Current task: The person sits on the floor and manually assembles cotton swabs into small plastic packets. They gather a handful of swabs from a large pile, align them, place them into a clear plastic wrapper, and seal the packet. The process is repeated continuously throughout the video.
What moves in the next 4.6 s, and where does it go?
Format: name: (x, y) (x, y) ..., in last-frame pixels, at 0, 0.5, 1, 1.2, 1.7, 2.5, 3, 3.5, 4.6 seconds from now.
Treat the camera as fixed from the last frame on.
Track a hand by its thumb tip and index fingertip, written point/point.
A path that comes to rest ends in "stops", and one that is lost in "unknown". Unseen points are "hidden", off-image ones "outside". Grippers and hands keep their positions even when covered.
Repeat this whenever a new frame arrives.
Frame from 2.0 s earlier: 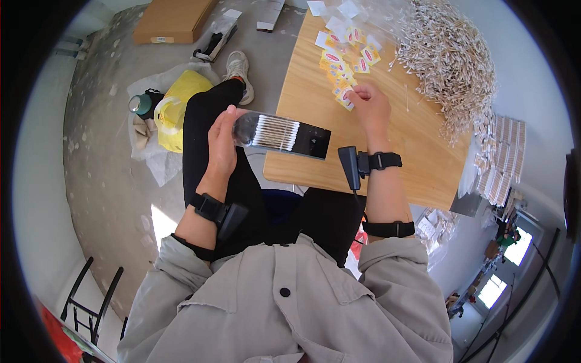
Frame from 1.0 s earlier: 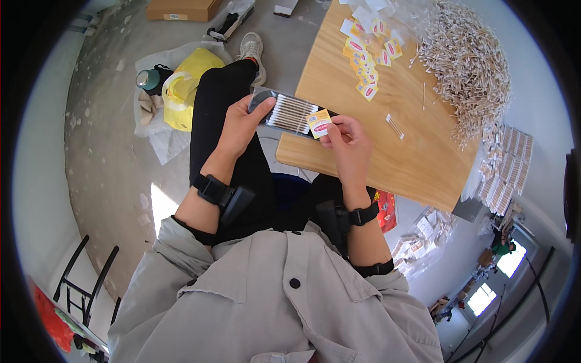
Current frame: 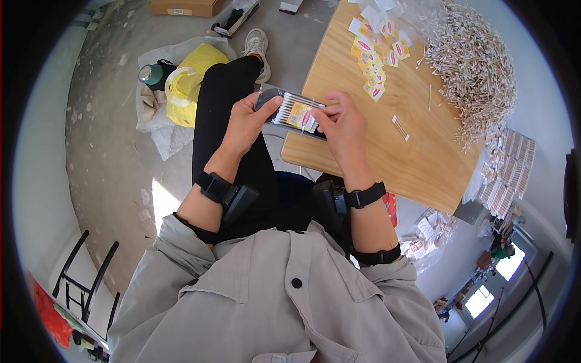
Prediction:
small bunch of cotton swabs: hidden hidden hidden hidden hidden (434, 66) (409, 122) stops
left hand: (279, 98)/(283, 99) (275, 86)/(280, 99) (277, 88)/(276, 99) (264, 89)/(259, 90) (372, 161)/(385, 124) stops
right hand: (315, 112)/(327, 98) (344, 109)/(341, 89) (337, 108)/(335, 88) (355, 113)/(366, 100) (403, 117)/(404, 116) (419, 66)/(423, 70) (399, 107)/(407, 101) (408, 100)/(409, 97) (423, 116)/(424, 115)

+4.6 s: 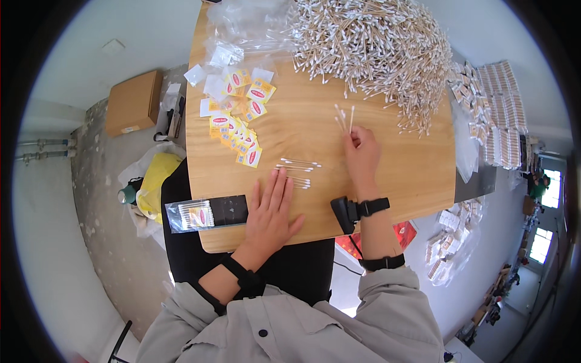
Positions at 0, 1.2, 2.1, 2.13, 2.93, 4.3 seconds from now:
small bunch of cotton swabs: (299, 167) (299, 167) (301, 182) (302, 183) (291, 183) (237, 210)
right hand: (344, 132)/(346, 130) (334, 119)/(338, 116) (322, 147)/(315, 140) (322, 147)/(315, 139) (329, 161)/(314, 144) (261, 185)/(261, 168)

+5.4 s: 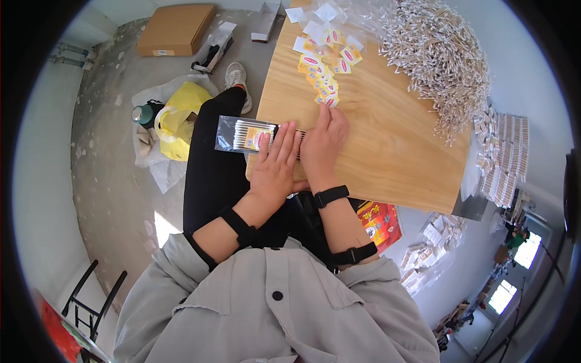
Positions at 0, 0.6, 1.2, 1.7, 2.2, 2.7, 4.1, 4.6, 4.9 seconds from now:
clear swab packet on black plate: (249, 136) (256, 137) stops
small bunch of cotton swabs: (297, 144) (288, 142) (291, 142) (290, 143) (280, 141) (281, 141) (278, 140) (259, 138) (258, 139)
left hand: (308, 183)/(296, 132) (232, 117)/(235, 119) (236, 116)/(241, 123) (236, 117)/(243, 124) (236, 116)/(241, 126) (238, 115)/(241, 126) (238, 116)/(241, 127) stops
right hand: (318, 125)/(325, 103) (315, 120)/(319, 103) (316, 121)/(320, 105) (315, 125)/(316, 106) (299, 119)/(301, 102) (306, 124)/(314, 107) (299, 130)/(305, 114) (285, 128)/(289, 110) (288, 125)/(292, 108)

